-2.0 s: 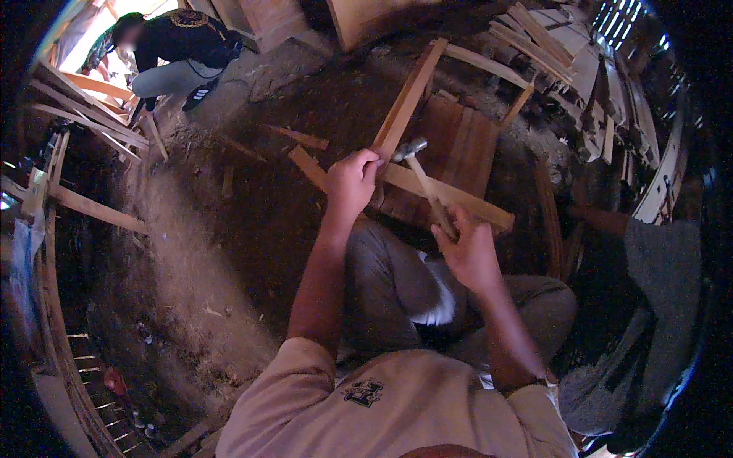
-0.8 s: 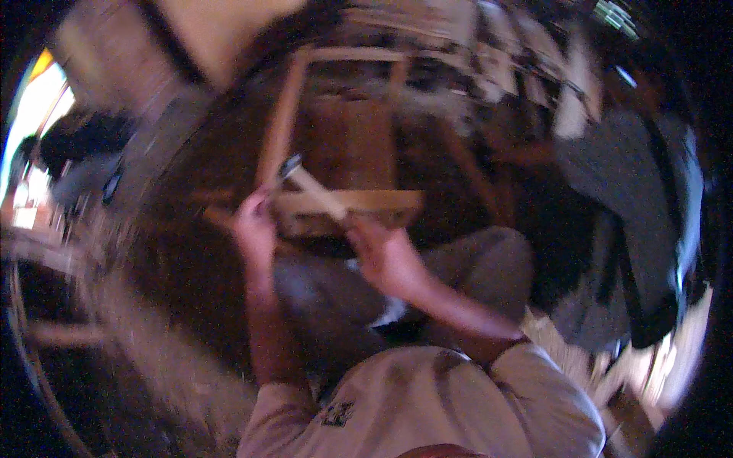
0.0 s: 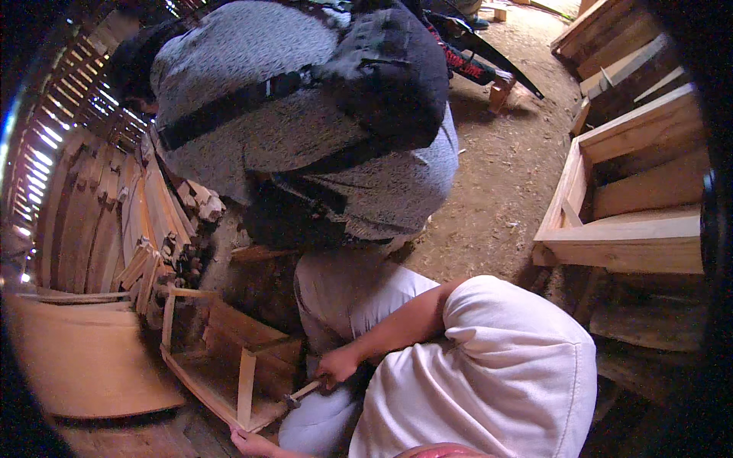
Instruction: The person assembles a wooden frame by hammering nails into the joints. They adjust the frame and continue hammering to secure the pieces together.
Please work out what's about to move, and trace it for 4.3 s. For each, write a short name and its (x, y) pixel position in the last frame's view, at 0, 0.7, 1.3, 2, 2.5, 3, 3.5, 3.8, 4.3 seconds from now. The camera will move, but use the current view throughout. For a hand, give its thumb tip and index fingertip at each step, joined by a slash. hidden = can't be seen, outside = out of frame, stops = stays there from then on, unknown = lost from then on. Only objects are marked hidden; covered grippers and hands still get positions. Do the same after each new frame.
hammer with wooden handle: (307, 390) (311, 386) (312, 387) (312, 391) (302, 377) (320, 377) (279, 352) (203, 346) (194, 334)
wooden frame with slatted panels: (229, 357) (236, 356) (235, 357) (225, 366) (229, 346) (225, 349) (215, 364) (214, 370) (221, 363)
left hand: (241, 428)/(235, 427) (244, 429)/(241, 429) (245, 428)/(240, 430) (242, 443)/(240, 447) (239, 422)/(231, 420) (243, 424)/(234, 420) (235, 399)/(217, 409) (231, 394)/(213, 400) (229, 391)/(218, 391)
right hand: (328, 390)/(324, 384) (335, 389)/(326, 383) (338, 388)/(325, 382) (340, 391)/(324, 385) (323, 385)/(308, 374) (342, 382)/(335, 373) (305, 353)/(304, 352) (218, 347)/(222, 347) (201, 346)/(202, 343)

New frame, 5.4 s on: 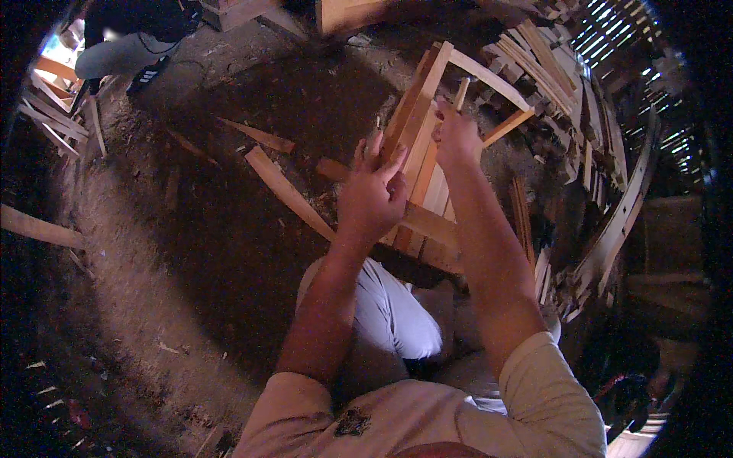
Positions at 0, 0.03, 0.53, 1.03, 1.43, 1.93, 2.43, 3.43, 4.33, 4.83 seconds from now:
hammer with wooden handle: (460, 98) (465, 95) (428, 168) (463, 224) (442, 224) (427, 210) (413, 213) (413, 212) (436, 195) (514, 136)
wooden frame with slatted panels: (426, 163) (426, 163) (442, 161) (457, 171) (454, 170) (447, 170) (445, 172) (444, 173) (446, 173) (437, 182)
left hand: (398, 180)/(405, 150) (398, 180)/(405, 150) (393, 193)/(395, 147) (376, 199)/(382, 170) (376, 186)/(373, 186) (372, 186)/(369, 187) (374, 184)/(371, 187) (372, 184)/(370, 184) (372, 184)/(368, 184) (381, 201)/(359, 151)
right hand: (443, 102)/(443, 109) (449, 102)/(447, 110) (445, 216)/(450, 195) (474, 277)/(479, 255) (459, 275)/(462, 250) (450, 264)/(454, 236) (446, 262)/(448, 233) (442, 261)/(446, 233) (449, 262)/(455, 235) (491, 178)/(493, 180)

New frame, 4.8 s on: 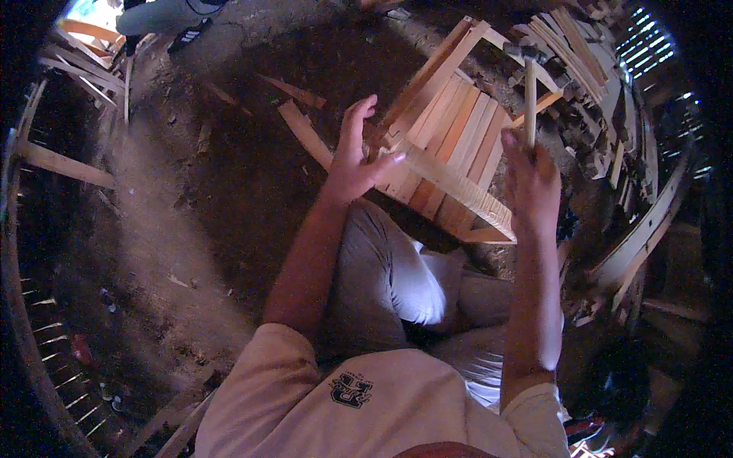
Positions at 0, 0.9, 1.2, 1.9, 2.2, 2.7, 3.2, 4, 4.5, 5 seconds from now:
hammer with wooden handle: (530, 101) (487, 78) (481, 77) (479, 77) (481, 78) (473, 78) (524, 83) (443, 164) (448, 169) (442, 170)
wooden frame with slatted panels: (452, 137) (442, 129) (440, 123) (438, 121) (445, 126) (454, 125) (449, 128) (467, 137) stops
left hand: (396, 150)/(378, 101) (408, 159)/(405, 116) (406, 160)/(405, 117) (404, 159)/(401, 116) (392, 145)/(395, 109) (449, 82)/(446, 65) (435, 93)/(446, 80) (445, 92)/(451, 85) (442, 96)/(444, 66) (435, 98)/(433, 62)
right hand: (504, 138)/(508, 143) (449, 91)/(457, 88) (444, 87)/(457, 90) (442, 87)/(456, 92) (442, 85)/(454, 93) (446, 93)/(442, 95) (505, 100)/(492, 110) (453, 223)/(465, 198) (453, 229)/(465, 208) (448, 231)/(458, 207)

